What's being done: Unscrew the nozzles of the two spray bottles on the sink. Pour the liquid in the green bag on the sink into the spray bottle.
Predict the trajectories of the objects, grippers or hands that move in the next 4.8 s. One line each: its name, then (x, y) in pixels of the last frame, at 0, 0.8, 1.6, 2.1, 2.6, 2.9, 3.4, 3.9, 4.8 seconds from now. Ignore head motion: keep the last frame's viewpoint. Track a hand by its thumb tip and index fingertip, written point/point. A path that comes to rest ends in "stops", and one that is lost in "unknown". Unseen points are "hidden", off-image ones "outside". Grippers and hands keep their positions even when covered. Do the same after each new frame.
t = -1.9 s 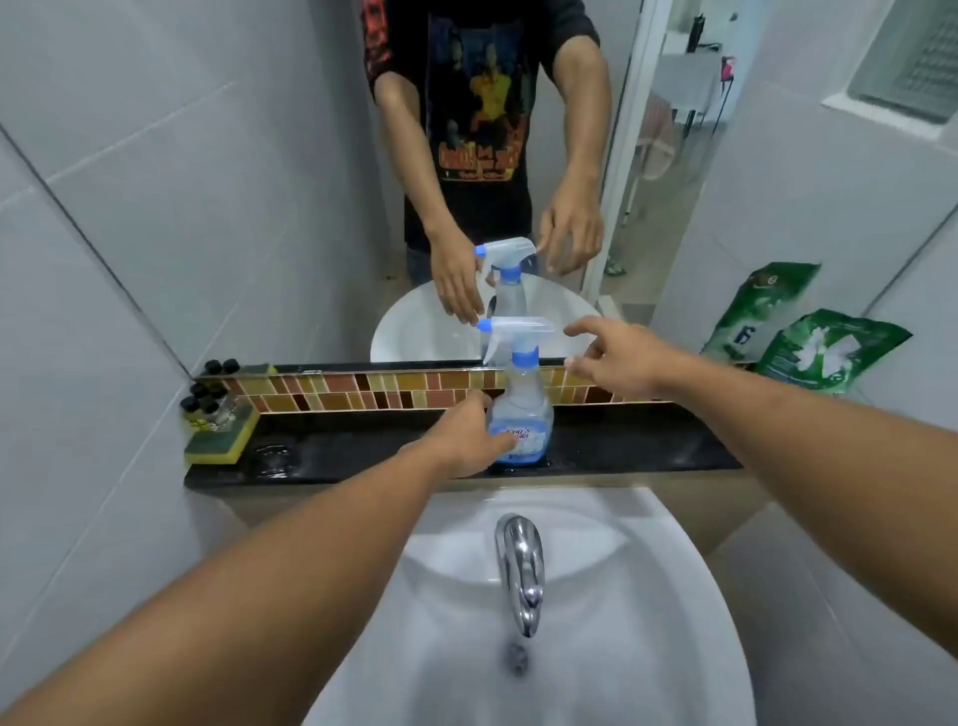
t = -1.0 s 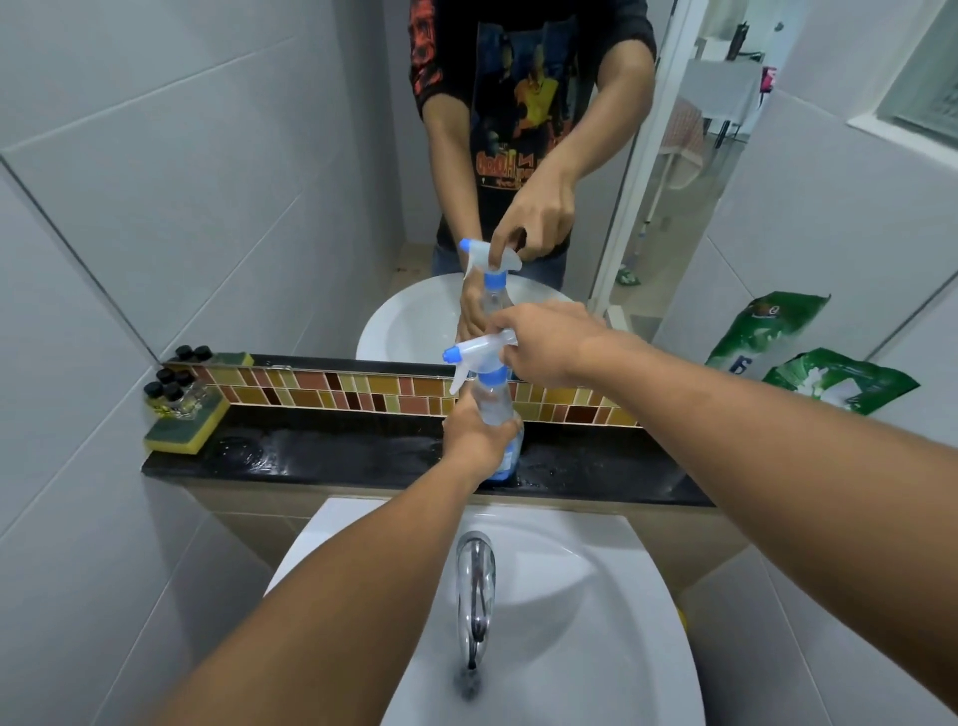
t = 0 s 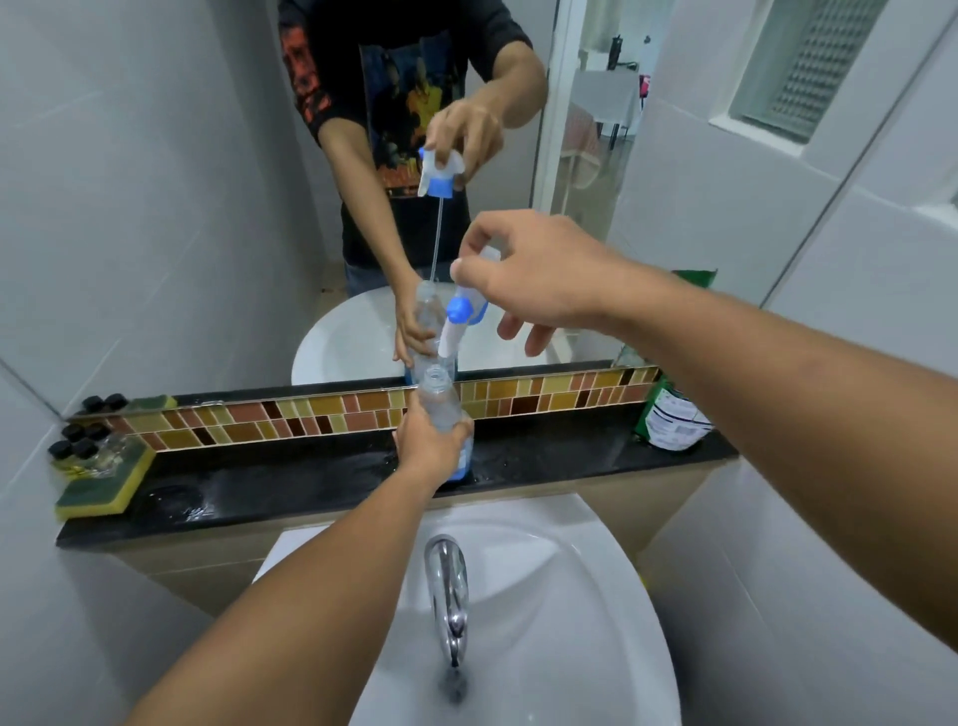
white and blue trigger spray nozzle: (469, 304) (672, 411) (539, 450) (529, 443) (525, 443) (534, 445) stops
left hand: (472, 419)/(436, 390) (471, 419)/(434, 390) (471, 418)/(430, 389) (472, 418)/(427, 390) (471, 419)/(432, 398) (464, 465)/(408, 430) (442, 510)/(408, 487) (551, 507)/(524, 475) (654, 465)/(622, 438)
right hand: (459, 259)/(464, 265) (691, 401)/(677, 385) (537, 443)/(541, 429) (524, 449)/(534, 421) (513, 457)/(518, 429) (494, 465)/(500, 435) (558, 478)/(561, 453) (682, 503)/(690, 483) (733, 475)/(739, 464)

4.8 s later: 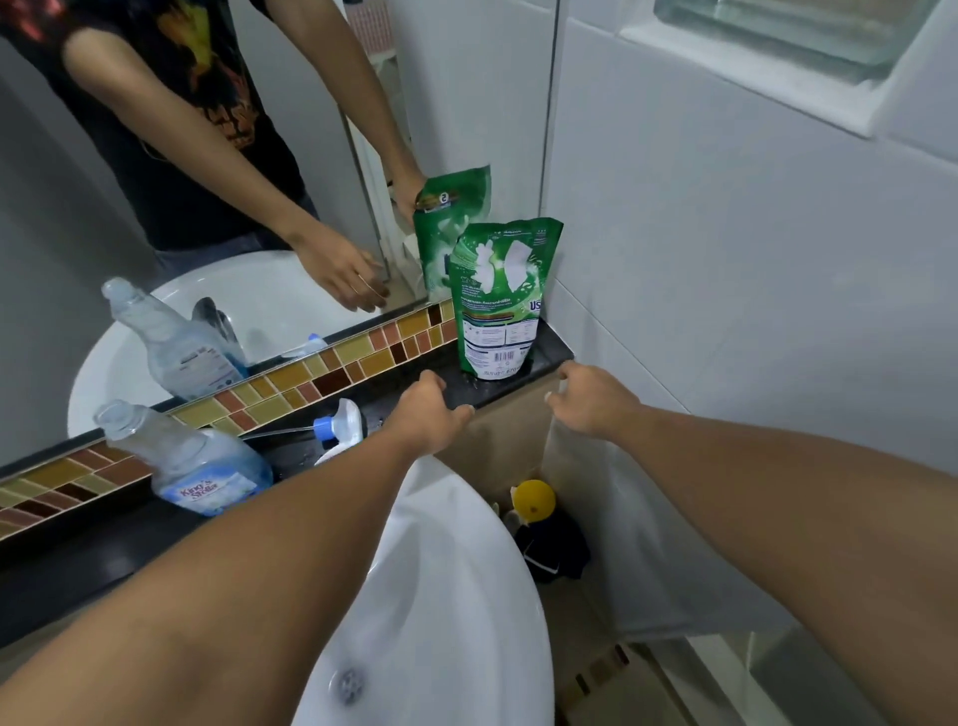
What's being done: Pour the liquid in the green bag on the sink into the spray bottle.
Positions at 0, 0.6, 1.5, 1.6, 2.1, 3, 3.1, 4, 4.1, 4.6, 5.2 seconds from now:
green refill pouch: (500, 298) (493, 296) (405, 321) (386, 327) (280, 344) (167, 347) (167, 347) (153, 337) (153, 336) (144, 335) (115, 336)
left hand: (472, 407)/(440, 386) (479, 340)/(461, 326) (417, 366)/(410, 372) (407, 366)/(401, 376) (325, 378)/(335, 391) (260, 369)/(300, 376) (259, 368)/(301, 374) (251, 355)/(292, 355) (251, 352)/(291, 354) (246, 352)/(286, 347) (235, 346)/(273, 350)
right hand: (551, 392)/(562, 374) (502, 350)/(512, 319) (449, 365)/(447, 344) (437, 367)/(434, 344) (363, 369)/(357, 354) (265, 332)/(264, 323) (262, 329)/(263, 321) (226, 299)/(227, 290) (223, 298)/(226, 288) (215, 292)/(211, 287) (185, 283)/(175, 283)

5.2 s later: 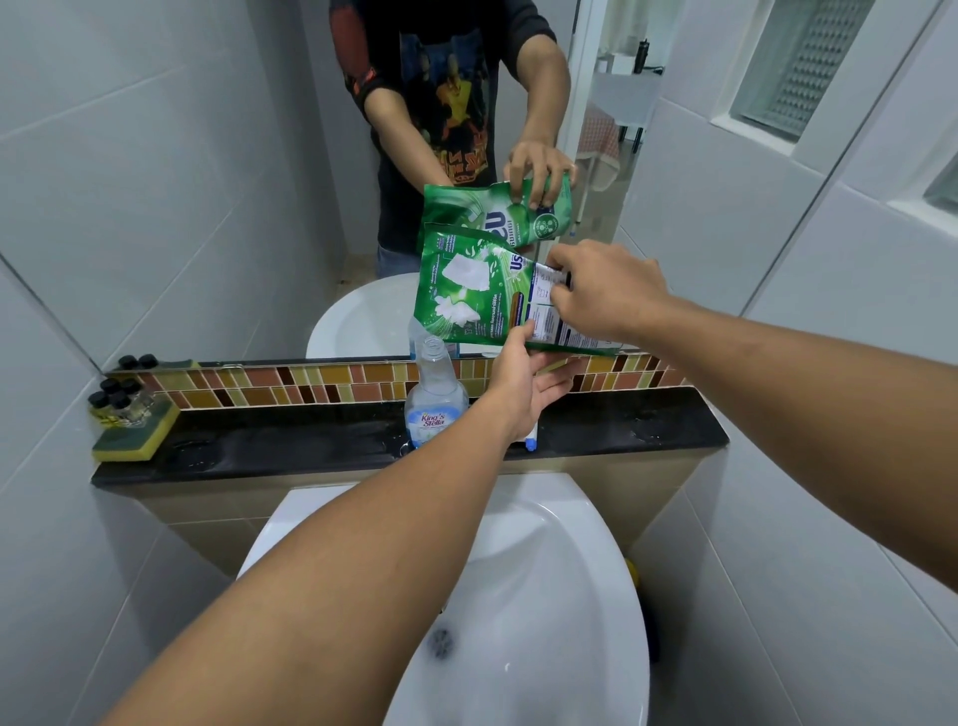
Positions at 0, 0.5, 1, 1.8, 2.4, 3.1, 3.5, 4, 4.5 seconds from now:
green refill pouch: (503, 295) (504, 292) (502, 291) (503, 273) (504, 269) (505, 301) (502, 314) (535, 333) (622, 356)
left hand: (533, 327)/(552, 339) (534, 324)/(553, 337) (532, 324)/(550, 336) (533, 308)/(552, 322) (536, 306)/(554, 320) (530, 334)/(544, 345) (519, 350)/(528, 359) (537, 376)/(533, 375) (617, 390)/(606, 383)
right hand: (552, 278)/(552, 276) (552, 272)/(553, 276) (549, 270)/(551, 275) (553, 250)/(551, 256) (554, 247)/(549, 252) (558, 290)/(555, 297) (560, 321)/(555, 324) (583, 361)/(581, 357) (661, 390)/(661, 387)

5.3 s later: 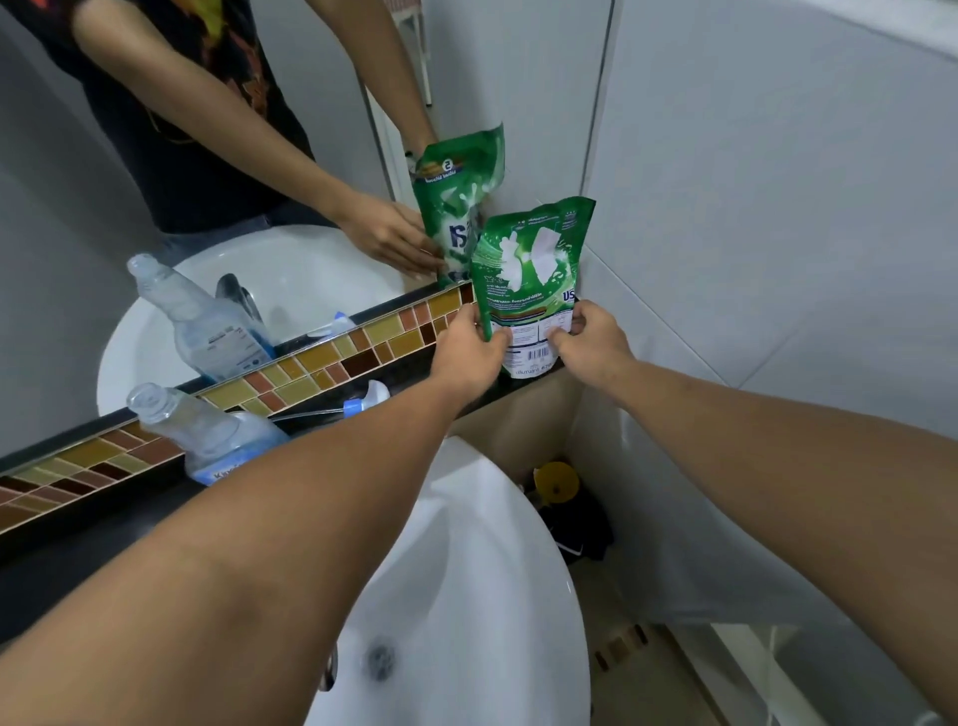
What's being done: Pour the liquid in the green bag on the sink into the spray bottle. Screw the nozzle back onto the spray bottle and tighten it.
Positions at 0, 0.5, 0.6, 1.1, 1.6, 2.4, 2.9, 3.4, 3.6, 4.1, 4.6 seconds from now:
white and blue trigger spray nozzle: (370, 397) (370, 397) (370, 397) (370, 397) (370, 397) (351, 416) (368, 408) (406, 400) (434, 390) (433, 356) (429, 355)
green refill pouch: (530, 287) (531, 280) (531, 281) (510, 301) stops
left hand: (505, 326)/(493, 314) (502, 335)/(482, 330) (496, 341)/(474, 337) (430, 402)/(421, 401) (337, 467)/(329, 473) (208, 478)/(167, 457) (234, 419)/(201, 390) (248, 422)/(218, 397) (251, 423)/(227, 403) stops
right hand: (553, 328)/(556, 320) (552, 327)/(554, 313) (552, 331)/(557, 311) (526, 390)/(540, 374) (418, 419)/(429, 394) (335, 420)/(338, 409) (356, 422)/(350, 391) (389, 418)/(389, 390) (414, 406)/(418, 380) (406, 373)/(408, 336) (400, 380)/(396, 337)

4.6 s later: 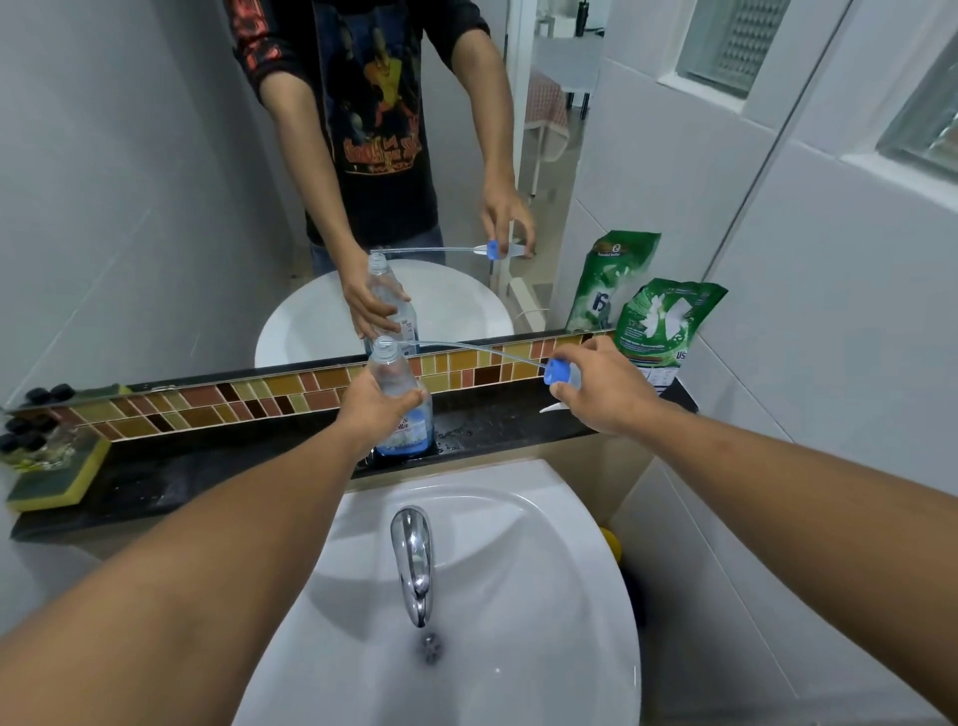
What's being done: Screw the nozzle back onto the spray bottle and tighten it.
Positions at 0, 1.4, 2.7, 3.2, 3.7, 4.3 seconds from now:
white and blue trigger spray nozzle: (566, 374) (438, 258) (387, 327) (376, 334) (372, 319) (382, 334)
right hand: (554, 382)/(553, 352) (440, 288)/(416, 258) (371, 296)/(334, 259) (376, 352)/(395, 316) (321, 309)/(405, 328) (371, 355)/(382, 327)

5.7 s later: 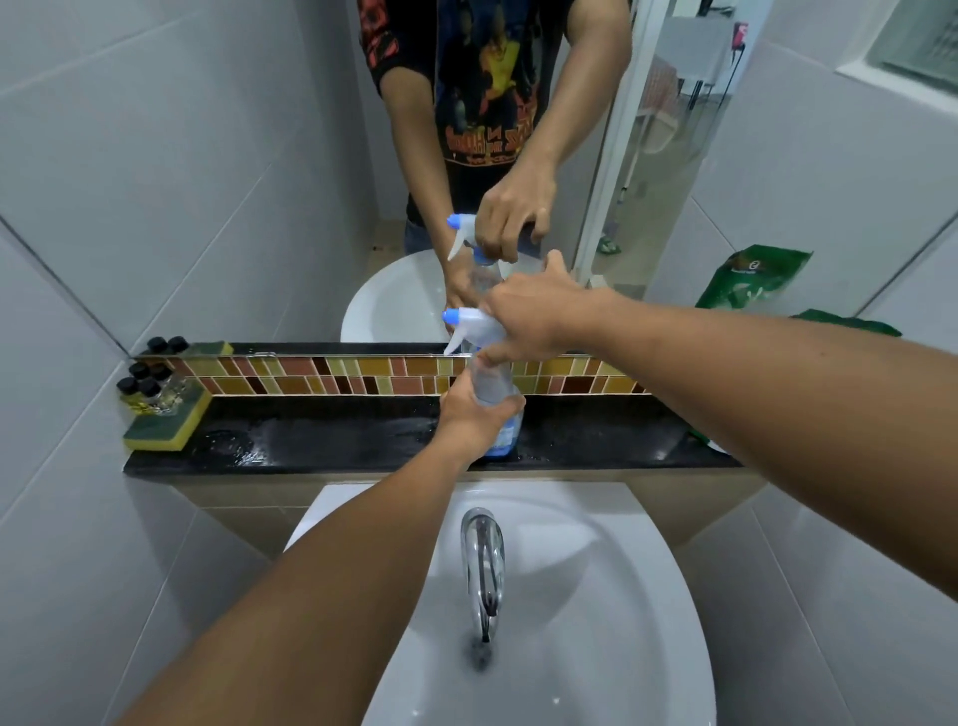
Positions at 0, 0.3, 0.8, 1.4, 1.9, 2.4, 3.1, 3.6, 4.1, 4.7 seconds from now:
left hand: (523, 392)/(498, 371) (525, 392)/(494, 369) (524, 390)/(495, 366) (527, 388)/(496, 368) (527, 387)/(489, 364) (530, 387)/(486, 359) (526, 390)/(495, 364) (522, 386)/(484, 362) (525, 391)/(488, 364) (480, 443)/(472, 402)
right hand: (471, 356)/(501, 324) (456, 332)/(508, 338) (513, 353)/(463, 330) (460, 347)/(478, 322) (456, 336)/(477, 314) (448, 333)/(472, 312) (492, 334)/(509, 280) (471, 342)/(491, 323) (548, 338)/(524, 330) (494, 444)/(497, 403)

